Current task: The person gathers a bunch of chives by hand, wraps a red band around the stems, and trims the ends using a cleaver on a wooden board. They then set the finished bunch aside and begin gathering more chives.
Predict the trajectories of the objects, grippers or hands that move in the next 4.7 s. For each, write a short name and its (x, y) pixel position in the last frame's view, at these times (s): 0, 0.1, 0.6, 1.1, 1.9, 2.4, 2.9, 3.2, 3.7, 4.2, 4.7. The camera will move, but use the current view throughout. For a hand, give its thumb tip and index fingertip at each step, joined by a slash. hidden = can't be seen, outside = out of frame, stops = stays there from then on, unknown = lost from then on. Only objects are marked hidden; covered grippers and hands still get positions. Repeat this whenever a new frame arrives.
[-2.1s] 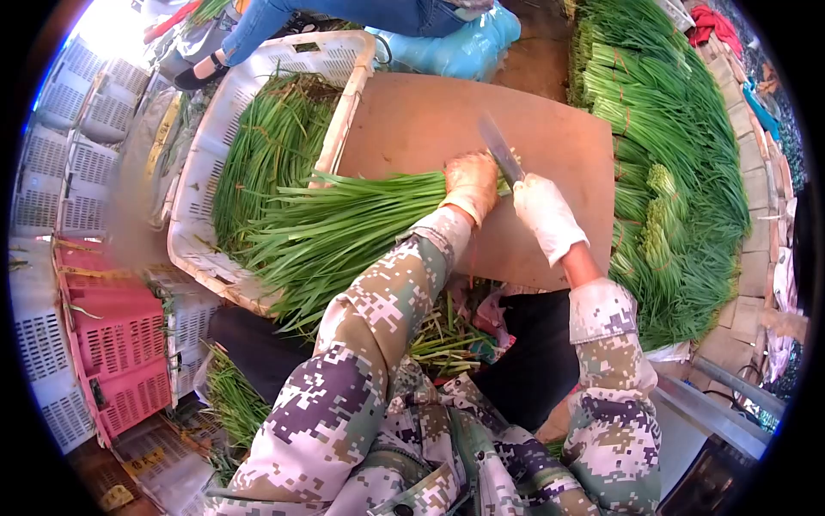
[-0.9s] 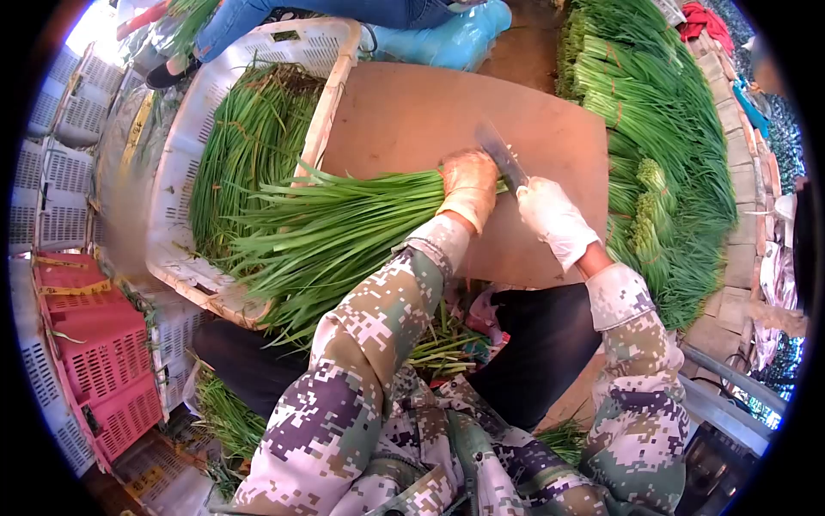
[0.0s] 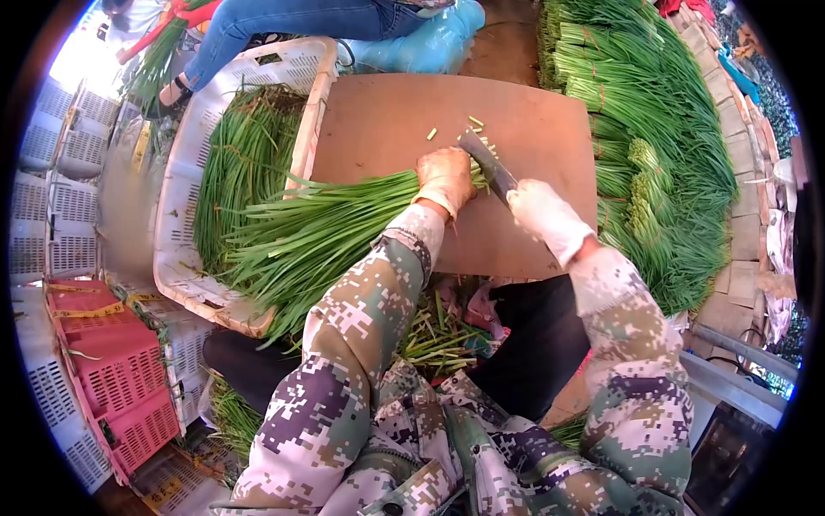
bunch of chives with red band: (351, 224) (351, 224) (351, 223) (349, 223) (347, 224) (348, 224) (347, 222) (346, 218) (332, 222) (325, 236) (317, 239)
steel cleaver: (492, 169) (493, 170) (494, 171) (493, 174) (484, 177) (482, 176) (473, 168) (476, 175) (482, 188) (491, 184) (455, 168)
left hand: (469, 185)/(455, 165) (468, 186)/(454, 165) (471, 186)/(453, 163) (470, 186)/(452, 163) (468, 184)/(449, 164) (468, 184)/(451, 167) (466, 183)/(449, 164) (469, 191)/(448, 169) (459, 189)/(443, 164) (441, 196)/(415, 166) (445, 194)/(416, 165)
right hand: (508, 187)/(516, 202) (509, 199)/(516, 207) (513, 198)/(516, 213) (512, 211)/(514, 218) (497, 205)/(502, 212) (497, 208)/(497, 212) (479, 198)/(484, 201) (487, 209)/(489, 210) (494, 217)/(498, 222) (497, 219)/(495, 227) (469, 203)/(474, 205)

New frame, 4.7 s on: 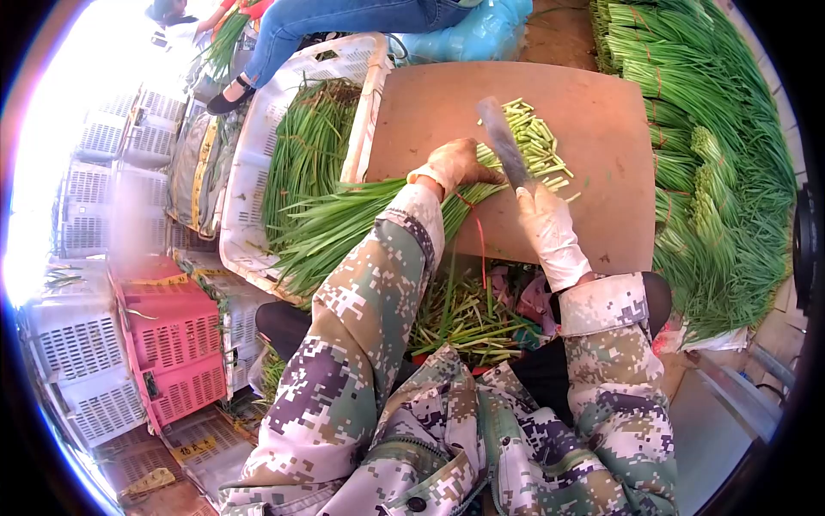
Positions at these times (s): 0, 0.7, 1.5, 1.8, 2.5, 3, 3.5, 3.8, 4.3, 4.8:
bunch of chives with red band: (371, 219) (374, 215) (394, 217) (393, 212) (360, 279) (309, 279) (230, 338) (214, 342) (212, 353) (206, 377)
steel cleaver: (507, 150) (493, 126) (570, 124) (569, 112) (537, 105) (481, 237) (552, 170) (496, 234) (468, 270) (438, 193)
left hand: (498, 177)/(471, 149) (500, 180)/(475, 159) (475, 217)/(452, 141) (464, 211)/(442, 140) (395, 314)/(315, 242) (340, 291)/(281, 272) (199, 349)/(147, 346) (167, 356)/(127, 345) (162, 376)/(130, 363) (168, 424)/(155, 405)
right hand: (521, 186)/(529, 189) (506, 159)/(513, 167) (574, 159)/(576, 170) (576, 149)/(583, 157) (562, 115)/(560, 107) (524, 241)/(518, 232) (577, 184)/(579, 183) (525, 260)/(524, 242) (502, 281)/(498, 274) (466, 199)/(468, 196)

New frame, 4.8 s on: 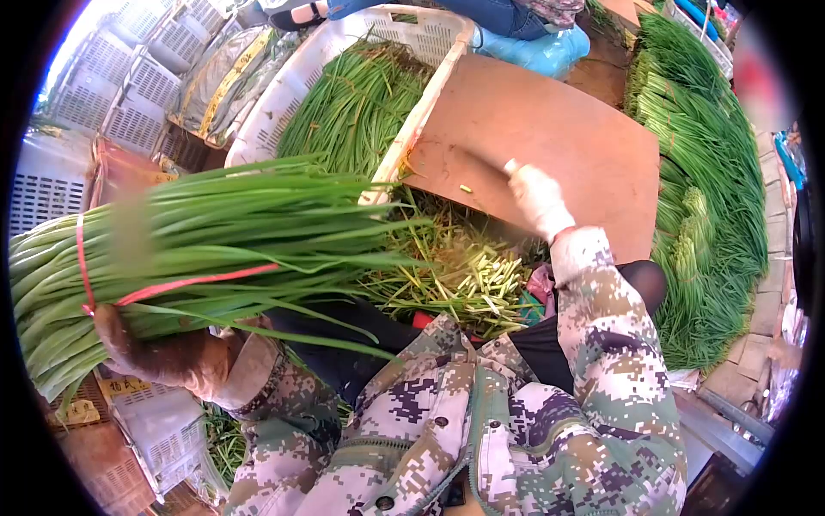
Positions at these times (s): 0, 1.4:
bunch of chives with red band: (187, 255) (207, 259)
steel cleaver: (487, 161) (491, 218)
left hand: (100, 307)/(88, 279) (101, 289)/(83, 248)
right hand: (514, 173)/(513, 173) (522, 238)/(512, 230)

